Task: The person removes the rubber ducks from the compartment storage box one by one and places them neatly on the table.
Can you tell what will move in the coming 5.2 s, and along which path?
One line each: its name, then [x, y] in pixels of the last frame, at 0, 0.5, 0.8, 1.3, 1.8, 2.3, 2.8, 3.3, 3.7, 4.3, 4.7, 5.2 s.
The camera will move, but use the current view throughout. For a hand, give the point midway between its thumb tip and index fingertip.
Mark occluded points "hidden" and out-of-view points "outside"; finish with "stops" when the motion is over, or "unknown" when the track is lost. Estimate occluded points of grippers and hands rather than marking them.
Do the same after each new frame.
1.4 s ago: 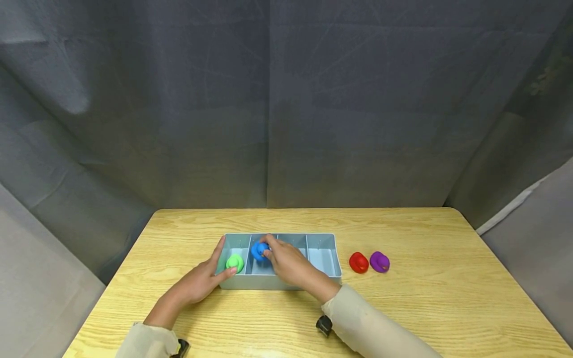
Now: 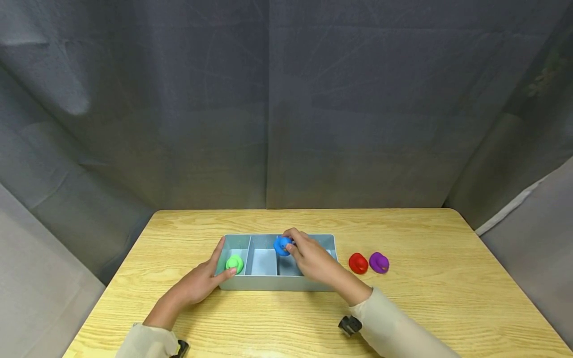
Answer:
blue rubber duck: [283, 246] [297, 247] [306, 246] [326, 246] [347, 248] [368, 249] [387, 251] [398, 254] [401, 260] stops
right hand: [292, 241] [305, 242] [315, 242] [336, 241] [357, 244] [378, 244] [395, 246] [406, 249] [408, 254] [408, 257] [408, 252] [404, 245]

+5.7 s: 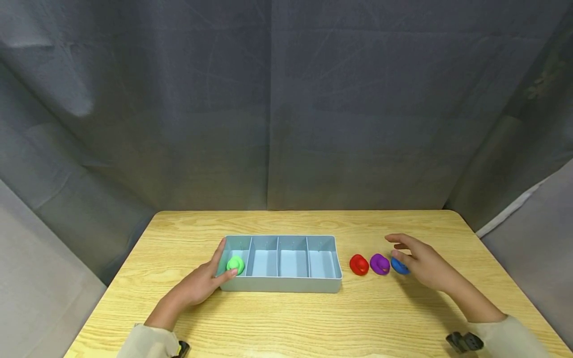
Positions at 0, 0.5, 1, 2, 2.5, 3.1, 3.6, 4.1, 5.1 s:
right hand: [392, 243] [378, 241] [360, 245] [321, 249] [301, 253] [276, 256] [257, 258] [248, 256] [242, 262]

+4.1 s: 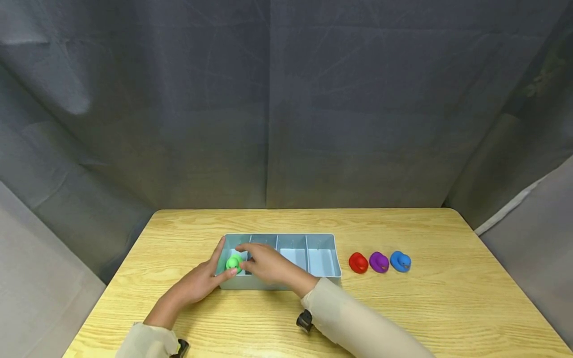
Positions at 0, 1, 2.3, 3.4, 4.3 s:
green rubber duck: [235, 264] [234, 262] [235, 248] [277, 244] hidden
right hand: [247, 254] [241, 261] [244, 243] [285, 240] unknown

